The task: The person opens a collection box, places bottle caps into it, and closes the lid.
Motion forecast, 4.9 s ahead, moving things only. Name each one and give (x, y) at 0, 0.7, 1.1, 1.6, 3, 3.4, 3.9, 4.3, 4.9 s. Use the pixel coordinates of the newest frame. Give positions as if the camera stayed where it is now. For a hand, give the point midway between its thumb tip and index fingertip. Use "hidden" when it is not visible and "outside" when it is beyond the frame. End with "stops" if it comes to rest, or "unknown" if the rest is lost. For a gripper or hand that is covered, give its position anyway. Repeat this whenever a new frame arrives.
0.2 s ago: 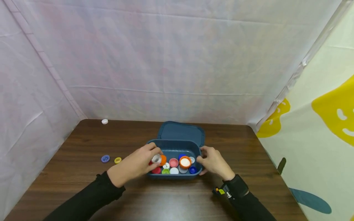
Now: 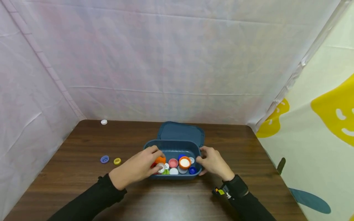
purple-blue bottle cap: (105, 159) (105, 159) (105, 159) (105, 159) (118, 154) (138, 151) (161, 163) (164, 167) (164, 167)
left hand: (161, 163) (147, 156) (130, 153) (115, 161) (121, 155) (141, 154) (161, 163) (160, 163) (147, 154)

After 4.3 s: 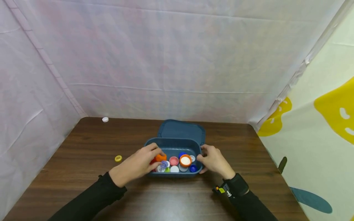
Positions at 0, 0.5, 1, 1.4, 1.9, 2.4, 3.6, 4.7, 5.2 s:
yellow bottle cap: (118, 158) (118, 158) (118, 158) (118, 158) (118, 160) (121, 158) (153, 154) stops
left hand: (161, 161) (148, 152) (128, 156) (120, 161) (119, 161) (123, 158) (154, 148) (114, 122) (110, 123)

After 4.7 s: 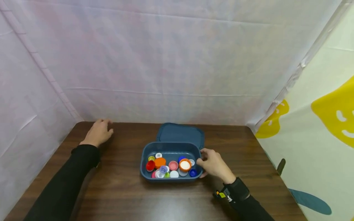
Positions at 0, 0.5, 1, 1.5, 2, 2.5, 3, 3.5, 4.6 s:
white bottle cap: hidden hidden (104, 132) (107, 132) (128, 134) (157, 150) (165, 151) stops
left hand: (112, 126) (107, 127) (105, 133) (109, 132) (132, 136) (159, 153) (164, 156) (152, 150) (145, 152)

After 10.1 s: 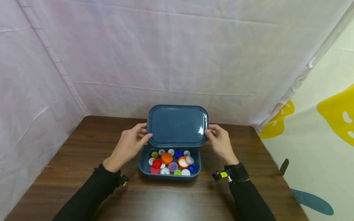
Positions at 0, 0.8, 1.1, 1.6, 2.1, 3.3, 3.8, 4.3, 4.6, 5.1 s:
blue plastic box lid: (178, 126) (179, 130) (179, 132) (176, 143) (173, 147) (170, 157) stops
left hand: (149, 130) (145, 132) (145, 133) (145, 134) (144, 136) (145, 147) (146, 148) (145, 152) (145, 152) (166, 153)
right hand: (203, 129) (203, 132) (202, 134) (201, 137) (201, 139) (194, 148) (194, 149) (196, 155) (195, 154) (185, 149)

